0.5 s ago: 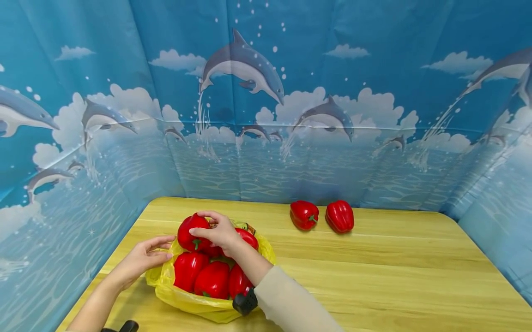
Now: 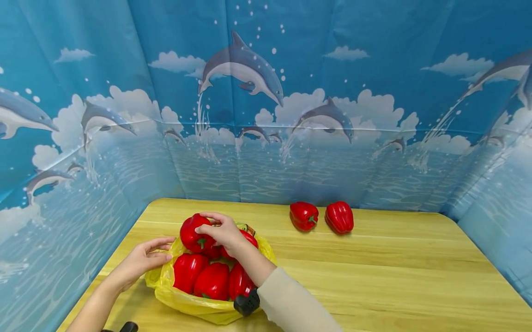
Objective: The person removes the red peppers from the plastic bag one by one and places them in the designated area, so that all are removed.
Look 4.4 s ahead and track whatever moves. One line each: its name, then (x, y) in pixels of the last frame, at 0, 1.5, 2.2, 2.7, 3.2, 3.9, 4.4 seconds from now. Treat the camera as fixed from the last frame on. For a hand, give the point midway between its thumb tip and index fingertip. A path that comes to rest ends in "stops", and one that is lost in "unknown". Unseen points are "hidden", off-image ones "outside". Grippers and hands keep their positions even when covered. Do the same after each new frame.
red bell pepper: (197, 233) (223, 215) (248, 204) (270, 199) (295, 193) (336, 198) (360, 206)
right hand: (206, 221) (236, 205) (263, 195) (285, 190) (311, 185) (352, 189) (376, 199)

